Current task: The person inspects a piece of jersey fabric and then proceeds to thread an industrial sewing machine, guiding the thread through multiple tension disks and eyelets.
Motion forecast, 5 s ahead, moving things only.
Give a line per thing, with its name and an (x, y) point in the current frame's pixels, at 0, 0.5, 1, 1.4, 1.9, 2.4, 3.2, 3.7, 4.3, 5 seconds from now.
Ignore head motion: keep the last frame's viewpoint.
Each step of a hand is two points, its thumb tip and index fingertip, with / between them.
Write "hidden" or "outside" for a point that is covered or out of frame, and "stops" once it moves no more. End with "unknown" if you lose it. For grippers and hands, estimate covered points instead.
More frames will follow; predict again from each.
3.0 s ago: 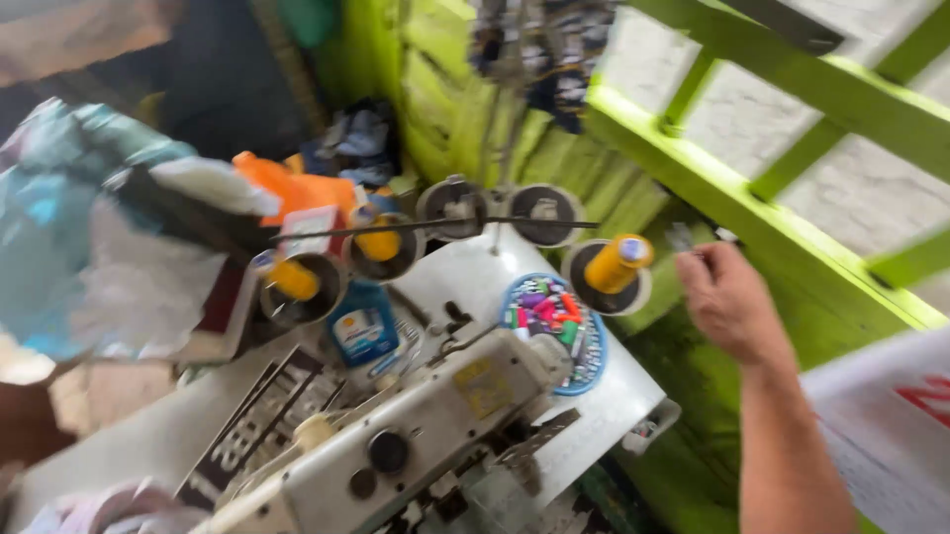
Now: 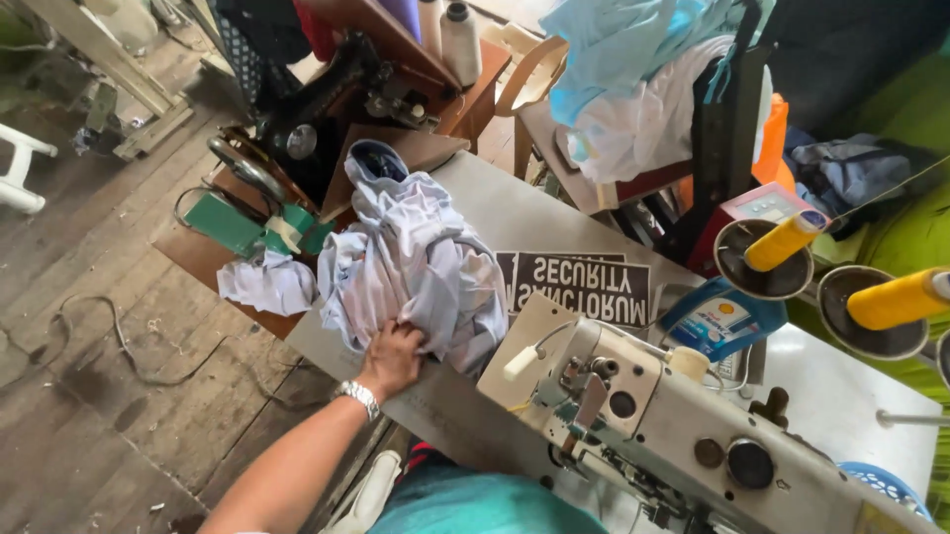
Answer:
orange printed jersey with white lining: (413, 267) (411, 285) (394, 325) (335, 372) (344, 388) (305, 385) (339, 490) (224, 320) (268, 218) (230, 259)
dark metal thread snips: hidden hidden outside (461, 374) (481, 398) (501, 423) (474, 399) (381, 336) (471, 236) (431, 297)
left hand: (419, 350)/(420, 334) (362, 188)/(366, 197) (400, 156)/(412, 163) (343, 187)/(350, 202) (285, 320)/(307, 328) (283, 226)/(213, 226) (348, 329)/(357, 246) (265, 139)/(244, 173) (174, 26)/(186, 48) (178, 42)/(181, 66)

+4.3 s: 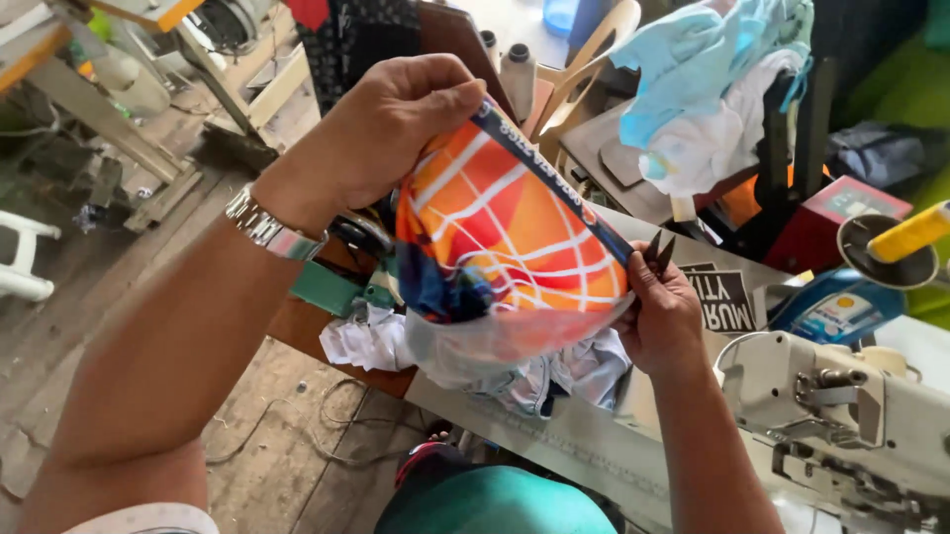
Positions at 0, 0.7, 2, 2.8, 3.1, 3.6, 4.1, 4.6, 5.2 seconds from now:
orange printed jersey with white lining: (508, 267) (504, 294) (545, 311) (544, 265) (529, 270) (542, 299) (511, 350) (519, 342) (530, 359)
dark metal thread snips: (658, 258) (600, 324) (639, 349) (724, 333) (709, 344) (710, 354) (611, 462) (586, 441) (641, 432)
left hand: (479, 95)/(466, 114) (492, 110)/(474, 132) (569, 214)/(574, 218) (457, 106)/(450, 110) (437, 109)/(428, 120) (478, 158)/(472, 166) (410, 299)/(413, 309) (478, 317)/(491, 305) (476, 389)/(481, 385)
right hand: (633, 256)/(628, 255) (575, 341)/(588, 346) (587, 352)/(602, 352) (713, 312)/(644, 294) (691, 336)/(651, 354) (684, 353)/(655, 339) (586, 482)/(576, 476) (558, 457)/(563, 460) (619, 438)/(606, 436)

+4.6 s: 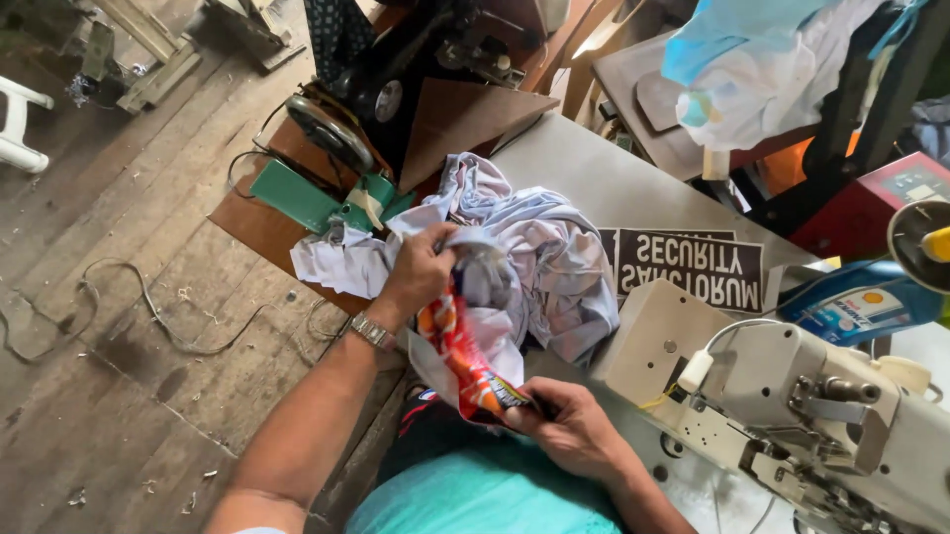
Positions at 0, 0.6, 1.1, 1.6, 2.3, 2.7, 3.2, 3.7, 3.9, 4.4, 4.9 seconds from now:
orange printed jersey with white lining: (490, 289) (502, 309) (500, 303) (498, 288) (505, 292) (503, 292) (499, 284) (524, 291) (520, 310) (518, 305) (489, 304)
dark metal thread snips: (540, 405) (602, 405) (598, 381) (594, 367) (599, 312) (601, 314) (644, 306) (577, 339) (627, 346) (635, 344) (589, 338)
left hand: (450, 255)/(468, 244) (440, 330)/(447, 326) (440, 291)/(430, 296) (499, 243)/(497, 262) (501, 320)/(510, 287) (503, 291)/(509, 294) (496, 216)/(491, 194) (557, 277)/(576, 267) (536, 320)/(565, 269) (495, 280)/(497, 289) (480, 239)/(483, 254)
right hand: (507, 416)/(513, 419) (577, 408)/(565, 402) (571, 385)/(560, 385) (556, 354)/(562, 377) (583, 305)/(565, 306) (565, 315)/(563, 312) (596, 295)/(596, 272) (542, 333)/(548, 319) (586, 332)/(579, 333) (607, 325)/(588, 332) (545, 366)/(559, 311)

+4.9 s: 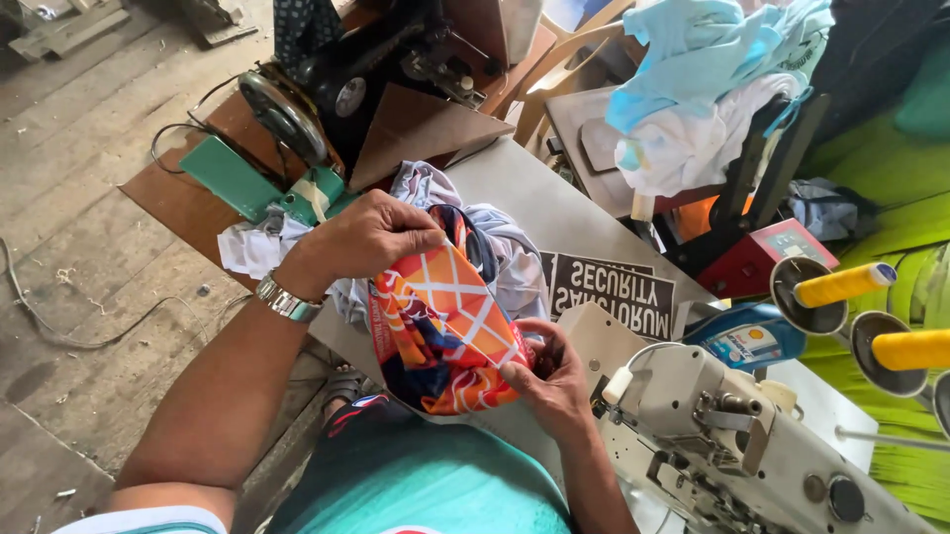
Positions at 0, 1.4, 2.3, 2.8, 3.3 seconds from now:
orange printed jersey with white lining: (442, 304) (497, 304) (496, 309) (535, 296) (592, 319)
dark metal thread snips: (534, 344) (565, 388) (537, 388) hidden hidden
left hand: (441, 239)/(441, 254) (534, 231)/(524, 242) (487, 240)/(492, 246) unknown
right hand: (491, 368)/(508, 316) (537, 386)/(524, 370) (512, 385)/(504, 379) (513, 390)/(506, 376) (528, 398)/(517, 371)

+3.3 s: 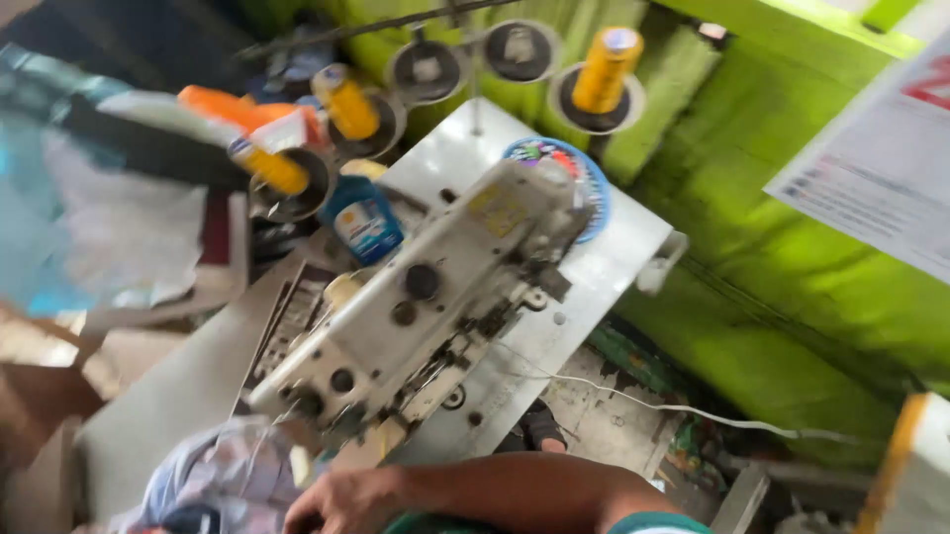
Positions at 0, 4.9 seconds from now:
orange printed jersey with white lining: (215, 482) (457, 291)
bunch of small orange thread spools: (551, 151) (602, 105)
left hand: (158, 496)/(169, 477) (506, 437)/(503, 465)
right hand: outside (562, 156)/(563, 169)

